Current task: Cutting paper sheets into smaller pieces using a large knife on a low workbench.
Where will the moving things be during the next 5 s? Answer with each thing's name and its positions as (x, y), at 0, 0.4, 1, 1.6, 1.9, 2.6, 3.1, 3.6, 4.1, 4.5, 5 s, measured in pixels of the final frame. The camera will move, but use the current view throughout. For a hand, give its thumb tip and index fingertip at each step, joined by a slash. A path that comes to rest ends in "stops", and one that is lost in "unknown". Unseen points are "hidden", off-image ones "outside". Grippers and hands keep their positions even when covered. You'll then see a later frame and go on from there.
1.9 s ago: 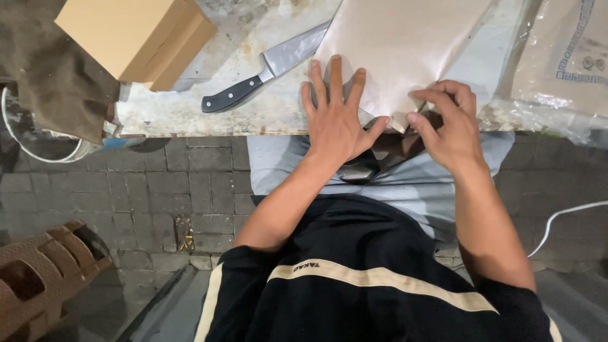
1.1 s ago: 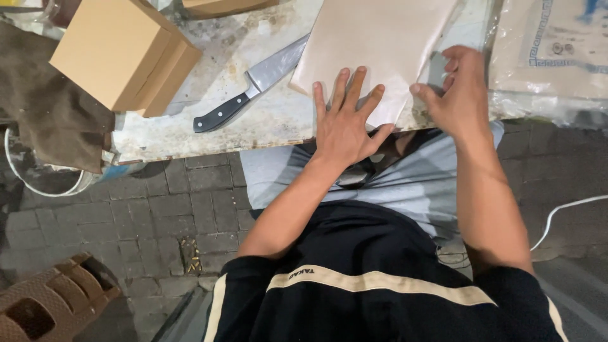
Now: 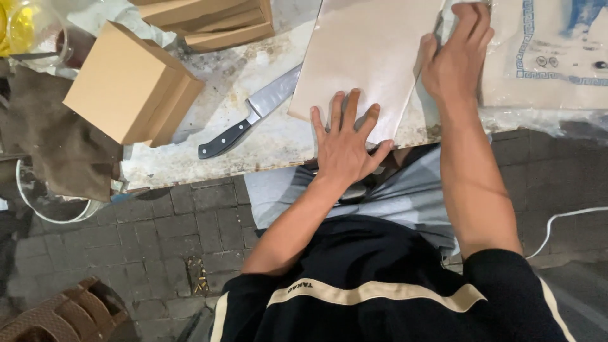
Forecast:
glossy brown paper sheet: (366, 55) (369, 44) (367, 39) (369, 42) (365, 41) (364, 43) (362, 41) (359, 39) (362, 43) (360, 43) (359, 48)
left hand: (392, 140)/(376, 108) (392, 139)/(377, 105) (391, 138)/(374, 105) (392, 140)/(376, 105) (392, 140)/(376, 104) (389, 140)/(373, 105) (393, 140)/(374, 103) (392, 142)/(374, 103) (390, 142)/(373, 104) (392, 143)/(374, 105) (336, 130)/(326, 97)
right hand: (433, 36)/(453, 12) outside outside outside outside (399, 69)/(418, 29) outside outside (403, 80)/(429, 35) (433, 4)/outside (397, 138)/(396, 126)

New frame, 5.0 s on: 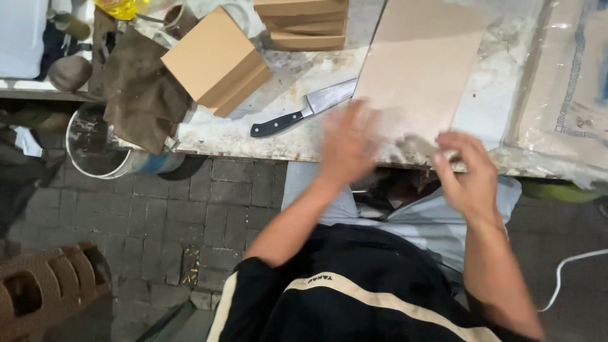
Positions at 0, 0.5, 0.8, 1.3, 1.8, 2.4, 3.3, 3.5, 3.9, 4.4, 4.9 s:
large knife with black handle: (316, 103) (303, 140) (383, 166) (502, 227) (438, 246) (443, 237) (434, 195) (434, 192) (434, 188) (431, 186) (436, 186)
glossy brown paper sheet: (418, 68) (418, 68) (418, 68) (415, 77) (409, 83) (409, 87) (413, 86) (405, 86) (415, 89) (413, 95) (414, 95)
left hand: (378, 142)/(378, 110) (290, 166)/(286, 156) (367, 209)/(372, 199) (401, 158)/(417, 133) (406, 149)/(406, 131) (416, 149)/(409, 143) (444, 160)/(449, 120) (446, 151)/(450, 111) (450, 162)/(450, 120) stops
right hand: (437, 154)/(437, 145) (374, 234)/(369, 219) (381, 231)/(370, 201) (448, 265)/(454, 241) (430, 287)/(422, 292) (441, 273)/(431, 268) (416, 236)/(407, 223) (415, 228)/(405, 219) (414, 222)/(405, 213) (407, 211)/(398, 211) (411, 212)/(407, 220)

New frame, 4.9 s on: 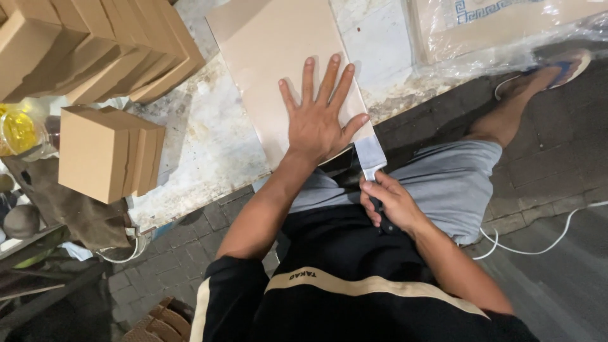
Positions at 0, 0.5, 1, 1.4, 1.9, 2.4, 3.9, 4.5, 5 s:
large knife with black handle: (368, 150) (368, 151) (369, 153) (370, 151) (371, 152) (371, 148) (371, 146) (369, 165) (372, 160)
glossy brown paper sheet: (288, 76) (290, 74) (288, 72) (292, 75) (290, 73) (292, 76) (292, 80) (285, 98) (286, 98)
left hand: (370, 116)/(352, 68) (371, 120)/(353, 70) (370, 120)/(352, 68) (371, 121)/(353, 71) (371, 122)/(352, 70) (372, 122)/(353, 70) (371, 126)/(353, 75) (351, 120)/(331, 73) (352, 121)/(332, 74)

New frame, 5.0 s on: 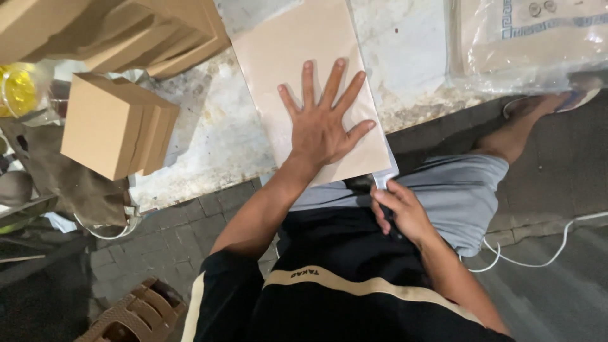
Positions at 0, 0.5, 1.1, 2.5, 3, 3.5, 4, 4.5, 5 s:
large knife with black handle: (389, 165) (389, 155) (390, 166) (383, 145) (382, 142) (393, 167) (388, 154) (388, 143) (387, 136)
glossy brown paper sheet: (312, 93) (312, 96) (316, 109) (315, 115) (315, 116) (323, 136) stops
left hand: (375, 125)/(362, 74) (375, 128)/(362, 77) (376, 142)/(365, 93) (368, 117)/(359, 66) (368, 118)/(358, 66) (372, 123)/(361, 72) (368, 114)/(360, 67) stops
right hand: (374, 192)/(374, 197) (373, 184)/(372, 189) (374, 198)/(373, 203) (372, 178)/(371, 189) (366, 179)/(368, 186) (382, 203)/(373, 202) (379, 188)/(370, 190) (380, 178)/(369, 177) (378, 167)/(367, 167)

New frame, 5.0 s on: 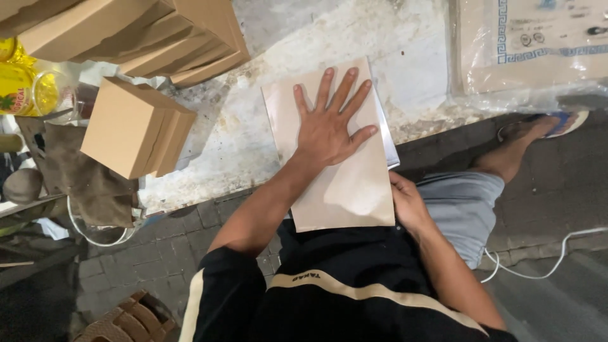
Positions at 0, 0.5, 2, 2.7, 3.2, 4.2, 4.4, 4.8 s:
large knife with black handle: (390, 150) (389, 144) (389, 133) (425, 137) (566, 12) (558, 71) stops
glossy brown paper sheet: (331, 148) (329, 148) (329, 152) (330, 148) (329, 149) (356, 143) (347, 110) (289, 88)
second brown paper sheet: hidden hidden hidden hidden hidden hidden (441, 93) outside
left hand: (375, 126)/(369, 84) (376, 127)/(371, 85) (378, 131)/(371, 86) (376, 131)/(372, 85) (358, 130)/(355, 77) (305, 140)/(283, 112) (294, 120)/(297, 120) (247, 112)/(252, 104)
right hand: (382, 179)/(371, 179) (380, 173)/(370, 174) (375, 162)/(368, 168) (410, 176)/(404, 178) (556, 84)/(598, 35) (391, 170)/(405, 154) (444, 139)/(465, 127) outside

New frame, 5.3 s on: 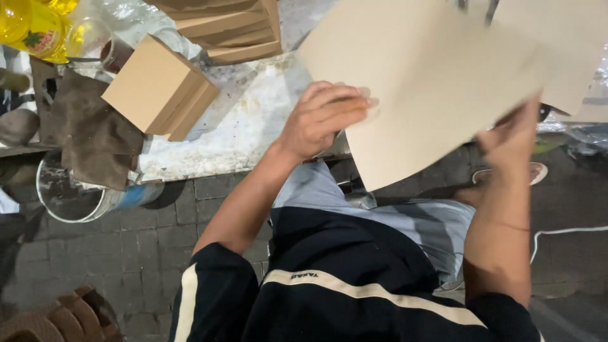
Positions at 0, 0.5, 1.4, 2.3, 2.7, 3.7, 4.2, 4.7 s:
glossy brown paper sheet: (418, 76) (362, 109) (358, 91) (357, 89) (357, 87) (356, 87) (354, 103) (354, 102)
left hand: (352, 112)/(368, 114) (321, 152)/(330, 140) (312, 133)/(305, 147) (319, 132)/(306, 144) (317, 128)/(307, 145) (343, 125)/(339, 103) (352, 137)/(339, 117) (351, 136)/(338, 116)
right hand: (477, 126)/(527, 72) (407, 151)/(403, 145) (395, 120)/(415, 119) (388, 113)/(412, 122) (386, 111)/(411, 126) (403, 120)/(423, 105) (399, 123)/(418, 106) (396, 124)/(413, 108)

